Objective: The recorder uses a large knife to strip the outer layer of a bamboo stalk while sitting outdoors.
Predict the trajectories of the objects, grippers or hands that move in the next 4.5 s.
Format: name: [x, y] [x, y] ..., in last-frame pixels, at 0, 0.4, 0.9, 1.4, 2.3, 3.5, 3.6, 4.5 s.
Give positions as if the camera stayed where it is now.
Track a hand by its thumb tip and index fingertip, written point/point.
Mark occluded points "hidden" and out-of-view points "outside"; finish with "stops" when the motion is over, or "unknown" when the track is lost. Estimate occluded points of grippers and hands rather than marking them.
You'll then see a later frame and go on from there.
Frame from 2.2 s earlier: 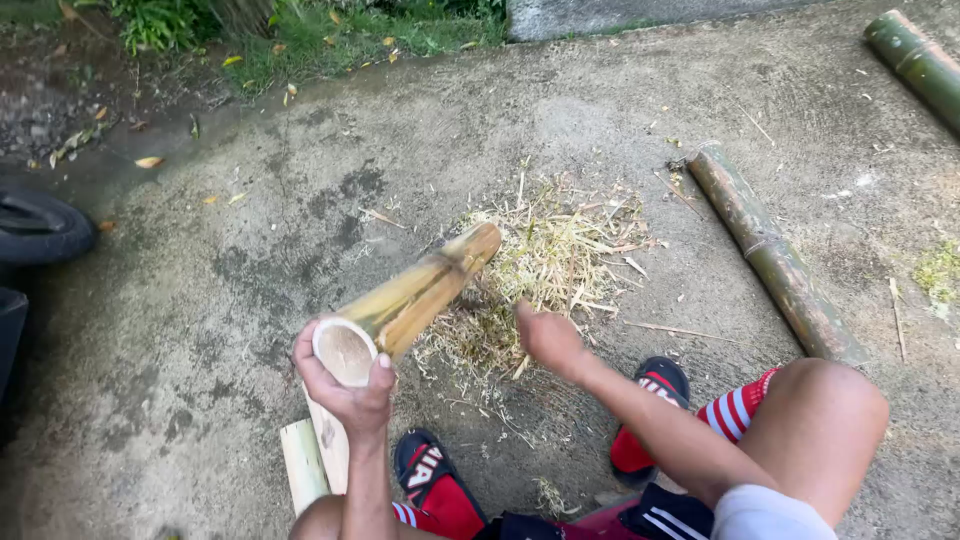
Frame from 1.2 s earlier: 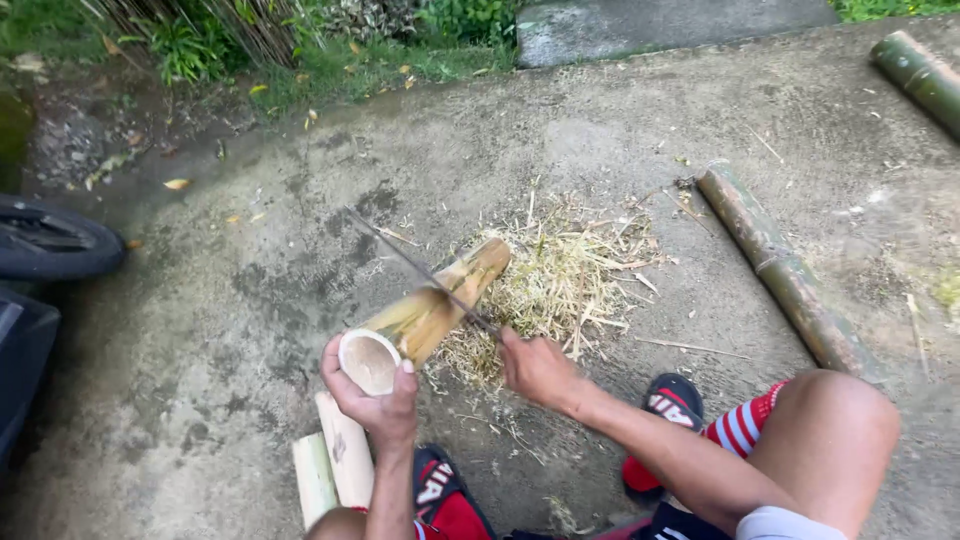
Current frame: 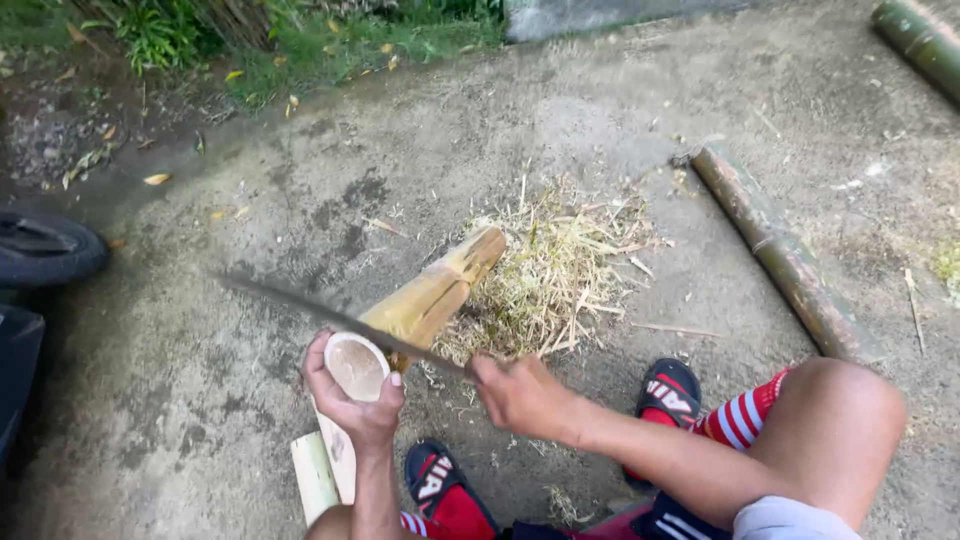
partly peeled bamboo stalk: [420, 307] [416, 303] [413, 309] [416, 304] [408, 304] [405, 305] [404, 306] [394, 307]
large knife: [357, 327] [440, 292] [429, 279] [367, 321] [388, 309] [418, 299] [420, 303] [442, 290]
left hand: [393, 376]/[328, 336] [387, 361]/[320, 335] [383, 366]/[321, 340] [374, 363]/[319, 342] [369, 361]/[310, 340] [365, 362]/[306, 340] [366, 366]/[306, 341] [377, 355]/[312, 329]
right hand: [479, 374]/[479, 369] [501, 341]/[505, 351] [492, 343]/[495, 343] [475, 368]/[478, 364] [485, 352]/[490, 352] [494, 347]/[499, 351] [494, 349]/[498, 352] [498, 331]/[502, 331]

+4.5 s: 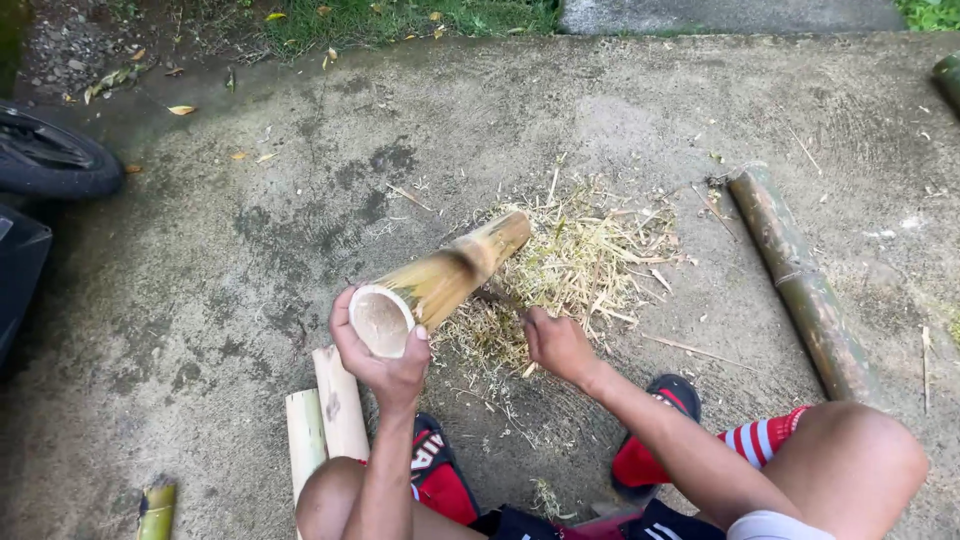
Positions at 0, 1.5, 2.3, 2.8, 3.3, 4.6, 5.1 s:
partly peeled bamboo stalk: [439, 280] [446, 278] [442, 279] [439, 292] [444, 290] [418, 284] [427, 288]
large knife: [474, 270] [483, 267] [502, 256] [509, 278] [492, 278] [459, 244] [435, 262]
left hand: [418, 326]/[352, 289] [400, 332]/[343, 298] [401, 331]/[339, 298] [398, 330]/[330, 296] [395, 337]/[326, 303] [421, 311]/[354, 270] [433, 323]/[362, 284]
right hand: [525, 320]/[527, 321] [536, 336]/[538, 345] [548, 325]/[550, 325] [555, 346]/[552, 347] [531, 326]/[530, 332] [512, 306]/[517, 315] [508, 318]/[517, 318]

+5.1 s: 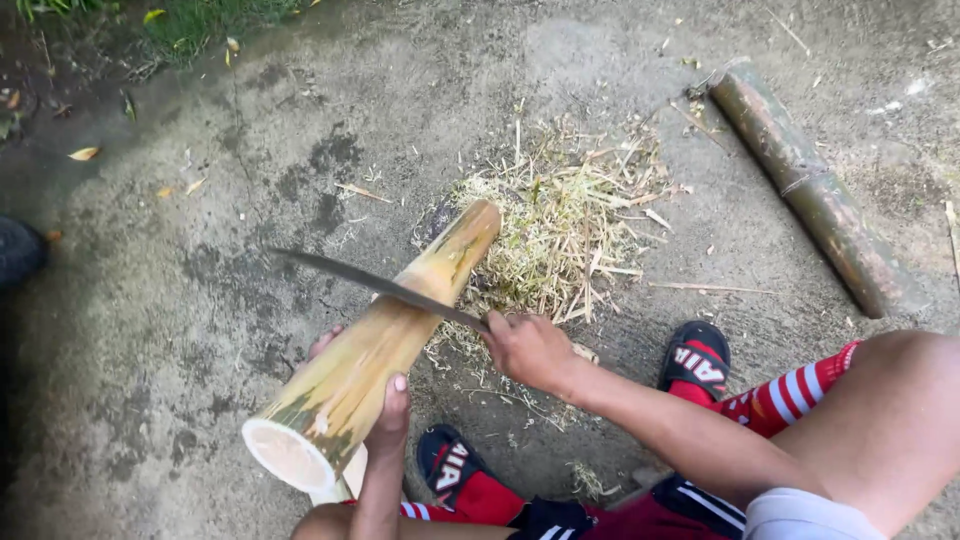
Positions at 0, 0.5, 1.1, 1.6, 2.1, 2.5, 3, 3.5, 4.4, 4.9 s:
partly peeled bamboo stalk: [382, 337] [378, 341] [376, 343] [366, 343] [370, 339] [367, 343] [363, 340] [361, 341] [365, 333] [368, 329]
large knife: [390, 288] [406, 278] [424, 269] [398, 286] [432, 259] [415, 289] [416, 274] [400, 292] [427, 269] [420, 286]
left hand: [399, 378]/[305, 354] [391, 382]/[312, 352] [385, 381]/[309, 349] [375, 373]/[314, 346] [376, 373]/[315, 348] [375, 380]/[308, 349] [367, 372]/[306, 349] [369, 370]/[309, 344] [388, 365]/[309, 330] [387, 360]/[312, 329]
right hand: [487, 330]/[496, 325] [485, 319]/[497, 325] [499, 312]/[506, 318] [475, 334]/[484, 339] [483, 307]/[492, 318] [481, 333]/[488, 339] [489, 320]/[498, 326] [485, 336]/[493, 337] [498, 322]/[510, 329] [494, 327]/[500, 322]

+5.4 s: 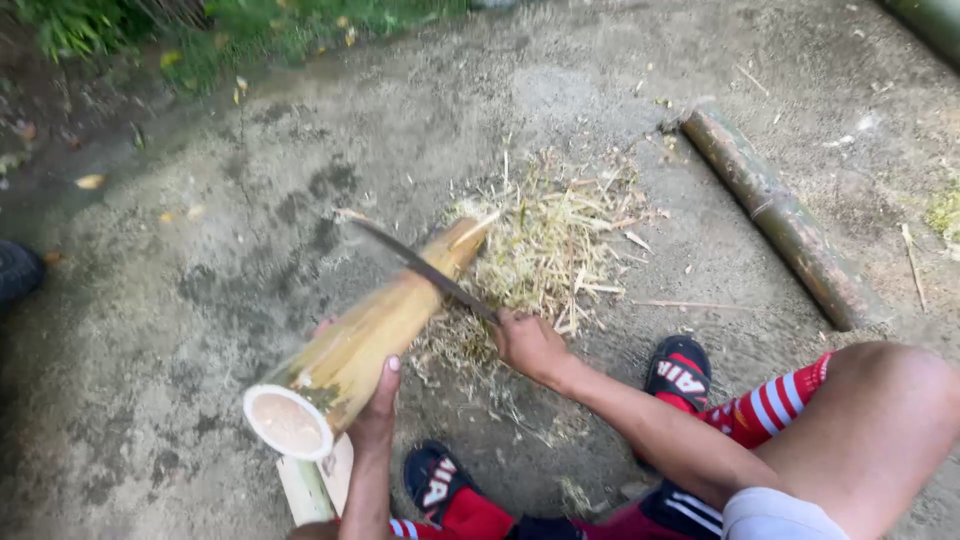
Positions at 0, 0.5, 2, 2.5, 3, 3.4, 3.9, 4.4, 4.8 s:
partly peeled bamboo stalk: [375, 333] [376, 330] [355, 338] [364, 342] stops
large knife: [430, 273] [427, 275] [469, 263] [409, 308] [434, 285] [452, 283] [405, 308] [408, 297] [394, 319]
left hand: [393, 364]/[321, 328] [392, 361]/[320, 331] [357, 362]/[304, 349] [377, 369]/[320, 351] [379, 372]/[314, 352] [367, 361]/[300, 360] [371, 364]/[311, 353] [380, 367]/[323, 348] [379, 363]/[330, 346]
right hand: [503, 322]/[509, 331] [498, 331]/[497, 321] [522, 309]/[522, 319] [500, 339]/[498, 336] [503, 327]/[505, 329] [516, 332]/[518, 336] [491, 349]/[489, 342] [495, 338]/[494, 335] [492, 341]/[487, 343]

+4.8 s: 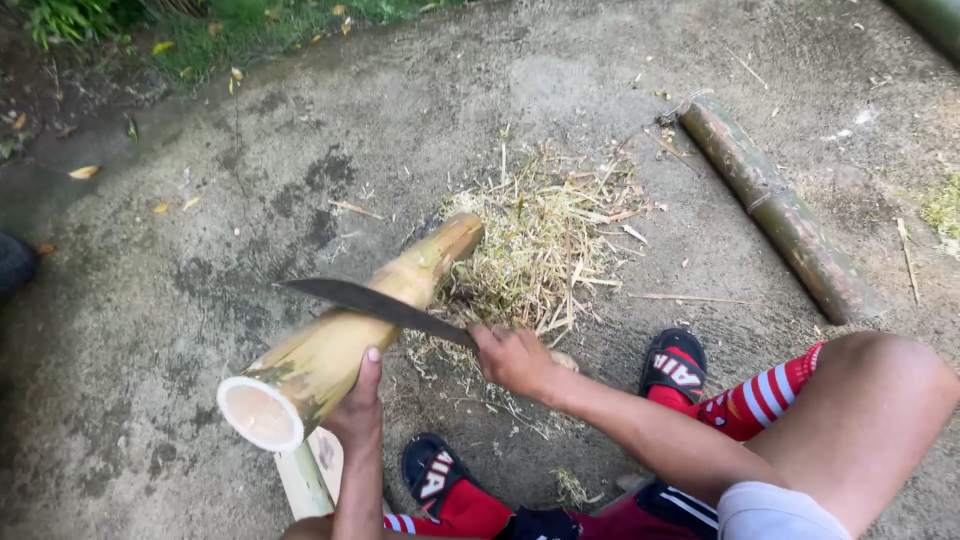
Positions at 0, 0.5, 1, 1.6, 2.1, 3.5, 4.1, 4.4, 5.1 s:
large knife: [387, 309] [395, 312] [427, 270] [414, 278] [439, 274] [413, 295] [434, 270] [445, 271] [423, 270]
left hand: [372, 352]/[321, 335] [372, 350]/[323, 335] [370, 356]/[305, 350] [358, 352]/[290, 349] [359, 353]/[296, 347] [389, 369]/[303, 336] [382, 366]/[292, 335] [388, 362]/[311, 328] [382, 371]/[293, 339]
right hand: [485, 331]/[480, 333] [483, 354]/[479, 338] [489, 325]/[488, 332] [478, 335]/[478, 338] [489, 312]/[485, 317] [493, 328]/[494, 326] [493, 305]/[500, 309] [498, 300]/[501, 307] [493, 316]/[493, 321]

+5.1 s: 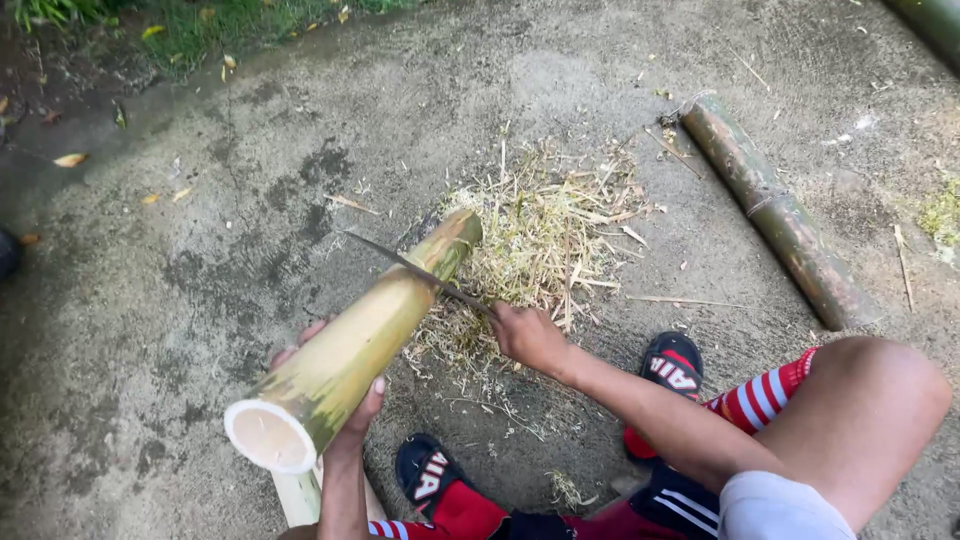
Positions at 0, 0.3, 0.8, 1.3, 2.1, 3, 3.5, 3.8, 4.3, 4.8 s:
large knife: [423, 274] [434, 265] [444, 268] [429, 269] [478, 263] [427, 286] [406, 296] [422, 280] [406, 294] [433, 268]
left hand: [381, 381]/[291, 347] [378, 382]/[288, 352] [382, 388]/[292, 356] [385, 397]/[301, 356] [379, 387]/[294, 352] [375, 381]/[312, 341] [376, 380]/[312, 344] [373, 380]/[308, 346] [367, 386]/[306, 346] [377, 382]/[313, 341]
right hand: [493, 322]/[493, 327] [500, 317]/[503, 327] [502, 306]/[504, 313] [498, 313]/[504, 321] [521, 302]/[521, 308] [490, 340]/[496, 349] [488, 333]/[492, 333] [493, 326]/[492, 319] [486, 330]/[492, 338] [506, 323]/[507, 330]

